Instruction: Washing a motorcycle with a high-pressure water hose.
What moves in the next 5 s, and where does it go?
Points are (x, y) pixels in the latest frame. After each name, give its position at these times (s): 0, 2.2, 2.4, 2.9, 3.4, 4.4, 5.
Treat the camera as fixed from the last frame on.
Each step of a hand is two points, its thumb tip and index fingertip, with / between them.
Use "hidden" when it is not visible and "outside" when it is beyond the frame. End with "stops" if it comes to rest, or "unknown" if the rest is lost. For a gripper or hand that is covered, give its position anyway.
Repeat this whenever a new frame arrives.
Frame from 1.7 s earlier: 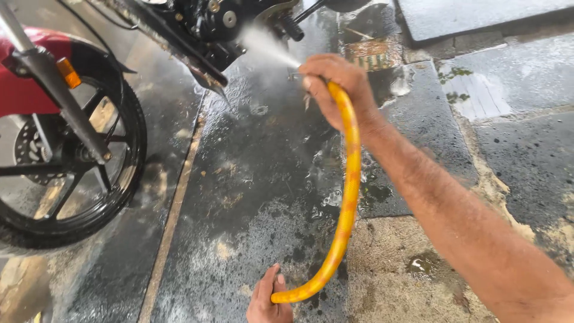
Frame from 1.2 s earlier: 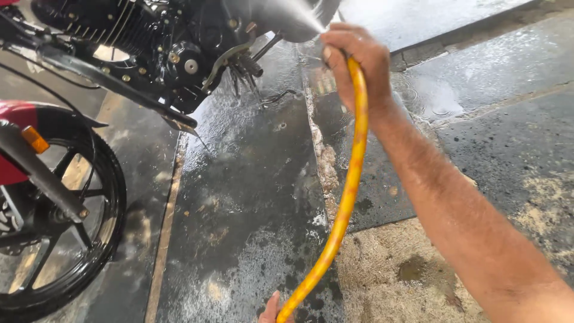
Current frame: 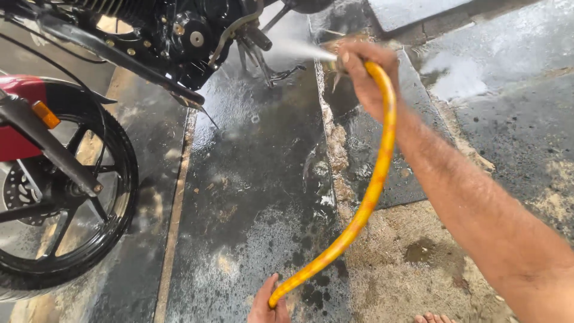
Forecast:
yellow hose with spray nozzle: (377, 184) (163, 25) hidden hidden hidden hidden hidden
right hand: (341, 57)/(334, 55) outside outside unknown

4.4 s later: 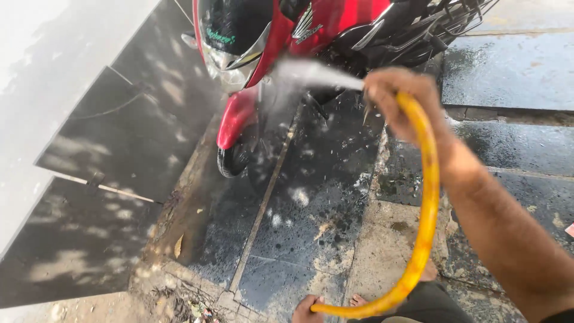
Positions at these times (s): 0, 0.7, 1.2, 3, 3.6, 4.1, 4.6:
yellow hose with spray nozzle: (429, 215) outside outside outside outside outside outside
right hand: (373, 87)/(367, 87) outside outside outside outside outside outside

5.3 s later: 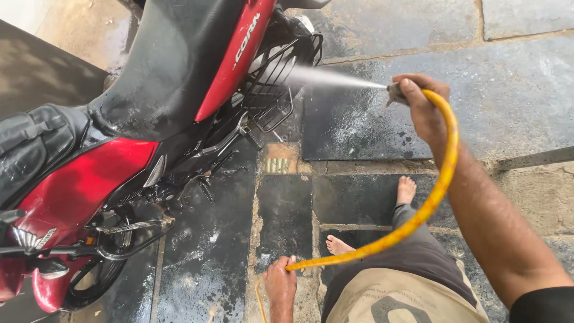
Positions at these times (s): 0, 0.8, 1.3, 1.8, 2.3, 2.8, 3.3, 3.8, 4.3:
yellow hose with spray nozzle: (435, 197) (411, 119) (370, 156) (351, 177) (335, 196) (331, 205) (330, 182) (333, 154) (329, 158)
black motorcycle side stand: hidden hidden hidden (232, 170) (232, 170) (232, 170) (232, 170) (224, 172) (221, 185)
right hand: (404, 84)/(395, 82) (381, 71)/(375, 69) (342, 106)/(338, 104) (313, 142)/(310, 141) (299, 163)/(295, 162) (293, 177)/(288, 177) (308, 143)/(306, 142) (311, 139)/(309, 138) (302, 145)/(299, 144)

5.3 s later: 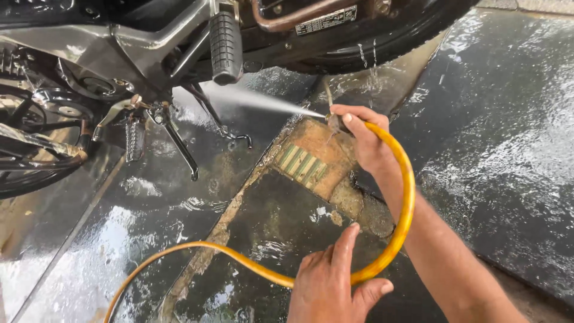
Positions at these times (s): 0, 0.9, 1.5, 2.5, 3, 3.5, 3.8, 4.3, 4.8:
yellow hose with spray nozzle: (405, 215) (410, 214) (419, 227) (422, 238) (394, 236) (468, 230) (545, 235) (466, 238) (512, 235)
left hand: (388, 289)/(349, 227) (375, 296)/(348, 233) (374, 310)/(347, 250) (370, 314)/(350, 255) (355, 320)/(336, 263) (382, 306)/(370, 248) (402, 304)/(403, 258) (365, 314)/(375, 265) (386, 312)/(398, 273)
right hand: (346, 116)/(336, 109) (356, 109)/(346, 101) (363, 123)/(351, 117) (364, 127)/(355, 124) (331, 124)/(322, 117) (430, 110)/(423, 104) (533, 111)/(524, 106) (402, 125)/(393, 123) (445, 106)/(431, 102)

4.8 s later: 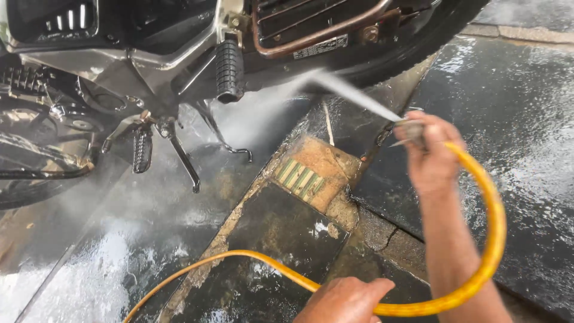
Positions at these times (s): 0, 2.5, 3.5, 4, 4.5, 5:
left hand: outside/(389, 285) outside unknown

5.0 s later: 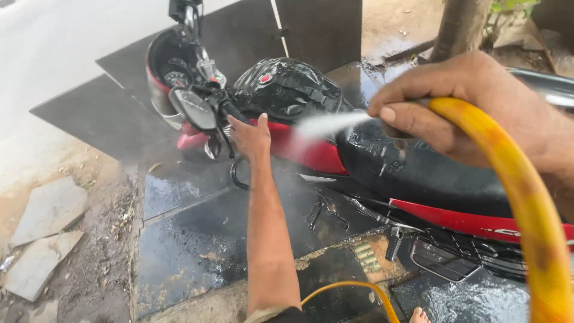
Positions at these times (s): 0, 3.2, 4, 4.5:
yellow hose with spray nozzle: (543, 233) outside outside outside
motorcycle handlebar: (205, 70) (98, 136) hidden hidden
left hand: (264, 115)/(225, 117) outside outside outside
right hand: (386, 120)/(376, 112) (229, 143)/(239, 140) outside outside

